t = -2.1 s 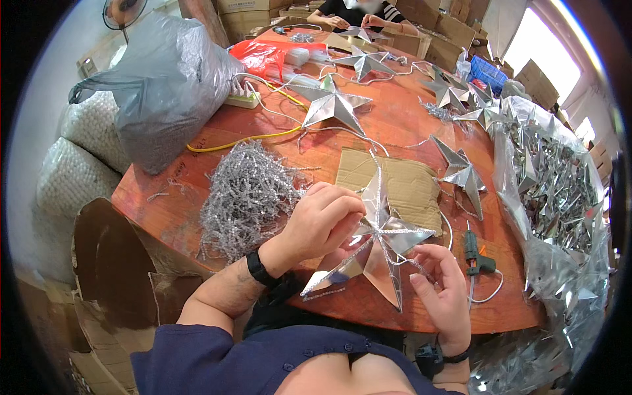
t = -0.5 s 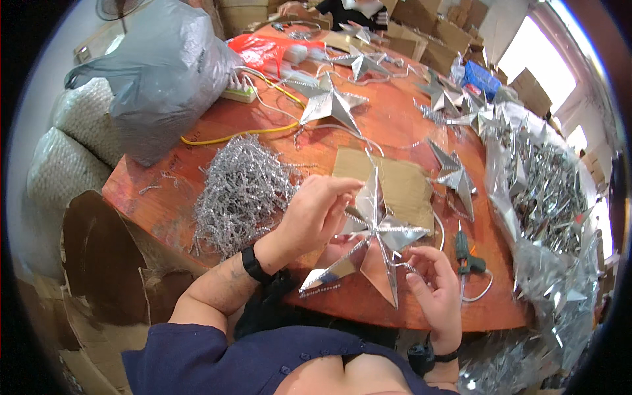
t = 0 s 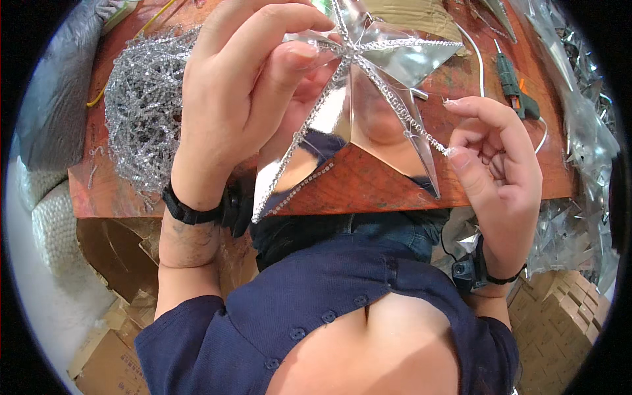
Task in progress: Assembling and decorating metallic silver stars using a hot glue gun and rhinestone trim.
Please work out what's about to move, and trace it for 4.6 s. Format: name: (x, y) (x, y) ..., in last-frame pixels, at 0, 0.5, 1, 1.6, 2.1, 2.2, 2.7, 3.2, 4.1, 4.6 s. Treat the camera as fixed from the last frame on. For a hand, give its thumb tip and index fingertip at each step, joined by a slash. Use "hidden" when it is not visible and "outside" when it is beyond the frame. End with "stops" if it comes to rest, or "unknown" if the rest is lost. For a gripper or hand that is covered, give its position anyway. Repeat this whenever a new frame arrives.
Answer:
silver star with rhinestone trim: (350, 53) (356, 71) (360, 71) (360, 77) (357, 77) (354, 75) (353, 77) (360, 82) (370, 84) (372, 79)
rhinestone trim strand: (415, 126) (416, 145) (408, 142) (404, 141) (409, 138) (404, 136) (410, 144) (414, 167) (404, 165) (397, 163)
left hand: (335, 44)/(324, 22) (451, 201)/(374, 59) (412, 171)/(342, 46) (293, 199)/(327, 56) (303, 114)/(342, 62) (329, 81)/(360, 71) (306, 129)/(338, 45) (403, 173)/(344, 31) (392, 170)/(352, 28) (263, 165)/(313, 30)
right hand: (454, 151)/(453, 105) (454, 172)/(444, 130) (448, 177)/(430, 149) (444, 180)/(422, 151) (437, 173)/(428, 143) (435, 174)/(426, 141) (437, 199)/(443, 159) (456, 224)/(469, 198) (444, 217)/(453, 196) (431, 198)/(434, 180)

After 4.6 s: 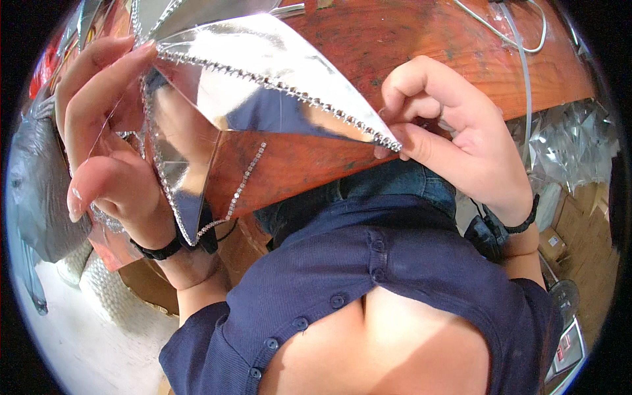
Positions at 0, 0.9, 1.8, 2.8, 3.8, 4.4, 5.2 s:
silver star with rhinestone trim: (166, 51) (156, 53) (155, 41) (154, 52) hidden hidden hidden
rhinestone trim strand: (326, 106) (316, 111) (332, 114) (311, 79) hidden hidden hidden
left hand: (87, 238)/(135, 41) (89, 211)/(142, 59) (92, 182)/(152, 63) unknown
right hand: (399, 135)/(391, 109) (387, 138)/(383, 122) (437, 78)/(408, 53) (290, 5)/outside unknown

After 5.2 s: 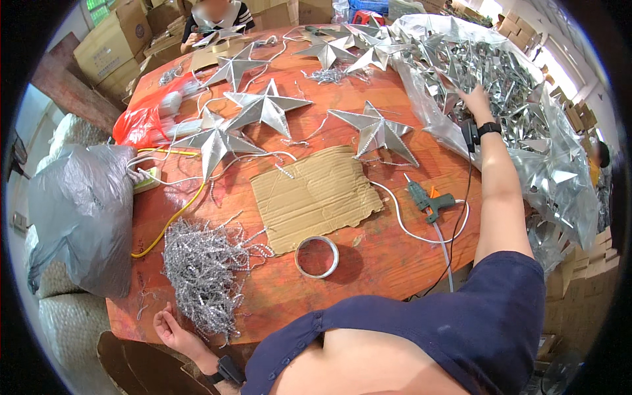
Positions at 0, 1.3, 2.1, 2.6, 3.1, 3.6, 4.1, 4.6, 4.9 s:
plain silver star: (460, 87) (440, 100) (322, 252) (322, 252) (322, 252) (332, 248) (339, 249) (344, 248) (345, 248)
green hot glue gun: (425, 198) (425, 198) (425, 198) (429, 195) (494, 156) (442, 240) (407, 269) (407, 268) (403, 265)
left hand: (163, 315)/(163, 311) (161, 322)/(173, 326) (147, 332)/(142, 323) (167, 358)/(149, 348) (283, 268)/(267, 242) (298, 284)/(279, 242) (310, 305)/(297, 291) (318, 314)/(301, 298) (317, 315)/(301, 297)
right hand: (458, 86)/(473, 84) (462, 131)/(448, 131) (416, 209)/(413, 198) (446, 204)/(432, 180) (481, 159)/(478, 146) (459, 256)/(435, 238) (418, 321)/(400, 263) (418, 320)/(398, 262) (411, 303)/(393, 261)

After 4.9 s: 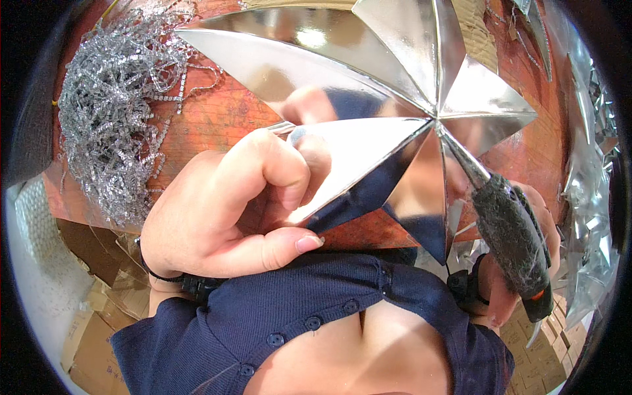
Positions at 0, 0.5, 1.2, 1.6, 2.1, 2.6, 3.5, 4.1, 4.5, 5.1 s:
plain silver star: (434, 118) (437, 116) (424, 114) (434, 116) (434, 112) (437, 121) (365, 33) (379, 40) (374, 43) (411, 78)
green hot glue gun: (510, 232) (508, 236) (510, 242) (559, 257) (485, 273) (482, 272) (469, 290) (462, 283) (461, 284) (564, 187)
left hand: (303, 249)/(276, 200) (311, 252)/(279, 198) (308, 257)/(275, 201) (312, 293)/(277, 200) (308, 259)/(275, 191) (309, 257)/(278, 191) (251, 155)/(232, 121) (262, 164)/(235, 124) (258, 169)/(232, 130) (317, 188)/(283, 157)
right hand: (480, 312)/(506, 216) (489, 310)/(505, 216) (484, 309)/(490, 226) (528, 325)/(536, 250) (451, 318)/(490, 259) (443, 318)/(487, 256) (435, 319)/(478, 276) (434, 305)/(473, 271) (431, 318)/(475, 271) (546, 181)/(543, 176)

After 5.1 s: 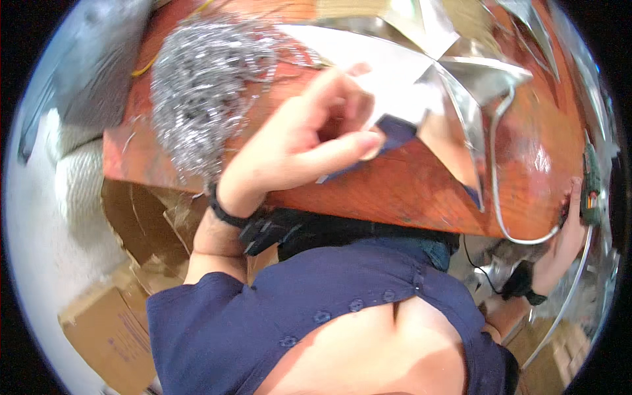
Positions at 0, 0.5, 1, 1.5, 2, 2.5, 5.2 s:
plain silver star: (434, 63) (434, 69) (434, 69) (434, 69) (434, 69) (434, 69) (447, 76)
green hot glue gun: (590, 190) (552, 128) stops
rhinestone trim strand: hidden (268, 59) (155, 40) (401, 196) (525, 160) (523, 166) (511, 109)
left hand: (379, 146)/(356, 121) (265, 81)/(258, 72) (121, 29)/(141, 8) (258, 196)/(276, 181) (396, 159)/(415, 110) (531, 87)/(513, 64) (482, 192)/(439, 76)
right hand: (573, 186)/(572, 184) (572, 159)/(566, 124) unknown

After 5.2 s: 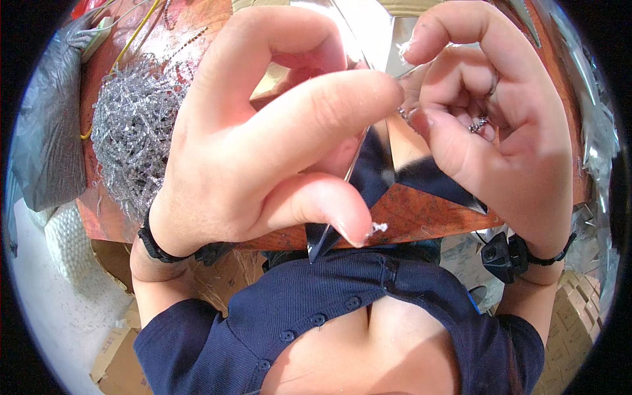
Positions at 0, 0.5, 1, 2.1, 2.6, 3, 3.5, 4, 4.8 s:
plain silver star: (383, 84) (383, 82) (383, 90) (370, 91) (357, 88) (365, 88) stops
rhinestone trim strand: (476, 125) (435, 118) (418, 117) (444, 159) (437, 161) (446, 163) (451, 170) (445, 166) (446, 165)
left hand: (420, 268)/(376, 81) (357, 263)/(361, 83) (342, 266)/(338, 66) (342, 271)/(367, 99) unknown

